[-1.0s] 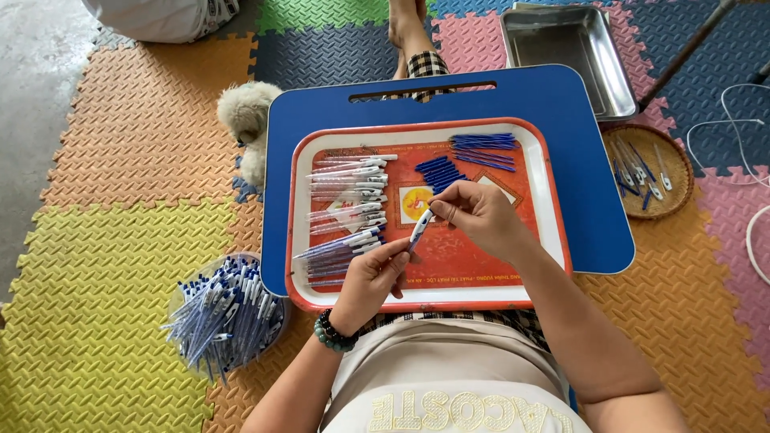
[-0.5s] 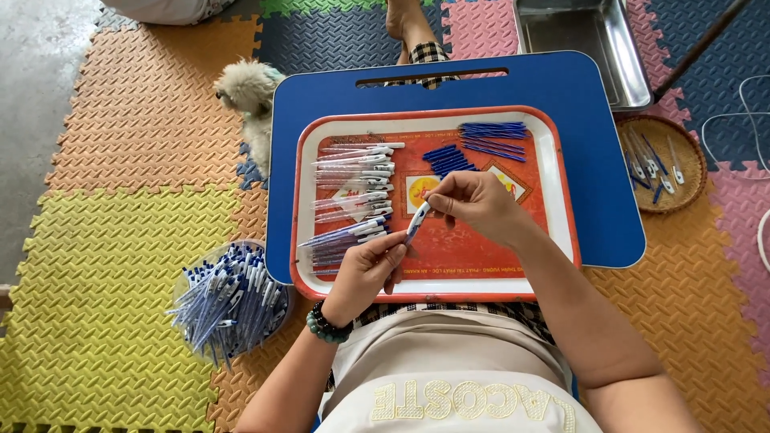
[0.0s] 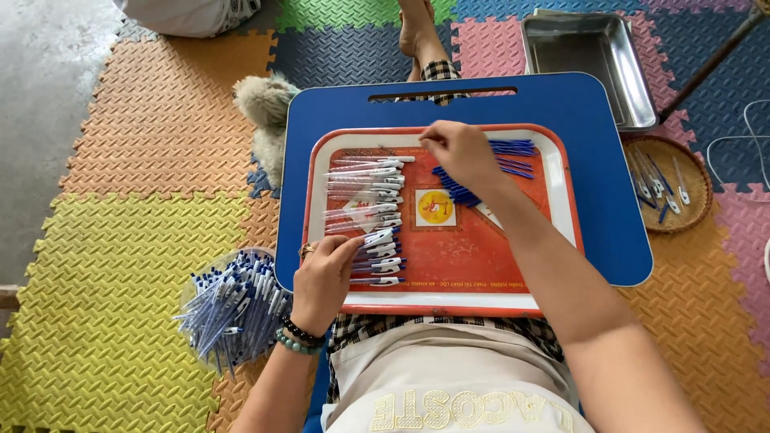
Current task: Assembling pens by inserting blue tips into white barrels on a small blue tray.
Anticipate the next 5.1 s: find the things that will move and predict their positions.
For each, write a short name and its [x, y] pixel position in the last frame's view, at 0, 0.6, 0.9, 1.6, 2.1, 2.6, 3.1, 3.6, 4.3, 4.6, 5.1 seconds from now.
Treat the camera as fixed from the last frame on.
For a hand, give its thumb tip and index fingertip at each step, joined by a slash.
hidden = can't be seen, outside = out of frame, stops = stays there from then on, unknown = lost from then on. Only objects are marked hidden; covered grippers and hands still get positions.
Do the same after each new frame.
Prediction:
white and clear pen barrel: hidden hidden hidden [373, 211] [411, 221] [444, 248] [448, 251] [448, 255] [437, 249] [438, 253] [440, 256]
small metal spring: hidden hidden [404, 147] [500, 199] [461, 200] [452, 222] [455, 229] hidden hidden hidden hidden
thin blue ink refill: hidden hidden hidden hidden hidden hidden hidden hidden [503, 169] [506, 168] [482, 217]
left hand: [350, 253]/[360, 240] [351, 210]/[358, 208] [358, 216]/[361, 214] [378, 215]/[378, 208] [420, 223]/[421, 209] [448, 252]/[447, 234] [450, 255]/[451, 237] [451, 256]/[451, 233] [435, 264]/[433, 232] [436, 267]/[438, 240] [437, 270]/[441, 244]
right hand: [420, 141]/[420, 142] [391, 151]/[395, 146] [410, 152]/[402, 143] [497, 209]/[496, 196] [468, 207]/[470, 192] [452, 224]/[455, 212] [462, 235]/[459, 225] [461, 232]/[454, 222] [517, 180]/[520, 176] [523, 180]/[524, 179] [510, 206]/[506, 207]

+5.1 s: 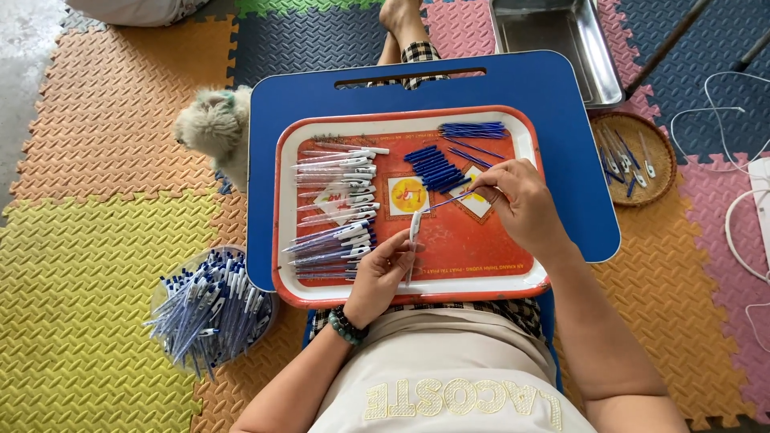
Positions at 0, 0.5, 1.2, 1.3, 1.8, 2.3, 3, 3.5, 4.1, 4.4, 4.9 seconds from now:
white and clear pen barrel: [413, 242] [415, 242] [416, 243] [415, 243] [413, 240] [418, 245] [418, 246] [417, 245] [417, 245] [402, 239] [332, 233]
thin blue ink refill: [451, 200] [440, 186] hidden hidden hidden hidden hidden hidden hidden hidden hidden
blue plastic pen tip: hidden hidden [450, 187] [450, 187] [441, 196] [444, 207] [433, 209] [428, 213] [427, 213] [415, 207] [369, 219]
left hand: [410, 256]/[413, 229] [412, 259]/[417, 233] [413, 259]/[417, 232] [413, 257]/[417, 231] [411, 255]/[413, 229] [414, 259]/[417, 233] [413, 260]/[417, 234] [415, 260]/[418, 235] [415, 258]/[416, 234] [400, 255]/[405, 231] [324, 240]/[328, 231]
right hand: [478, 188]/[474, 189] [453, 172]/[448, 161] [448, 169]/[445, 161] [460, 176]/[459, 169] [456, 197]/[454, 194] [456, 200]/[450, 196] [433, 203]/[433, 194] [428, 208]/[426, 210] [425, 211]/[428, 215] [436, 160]/[436, 159] [421, 136]/[426, 129]

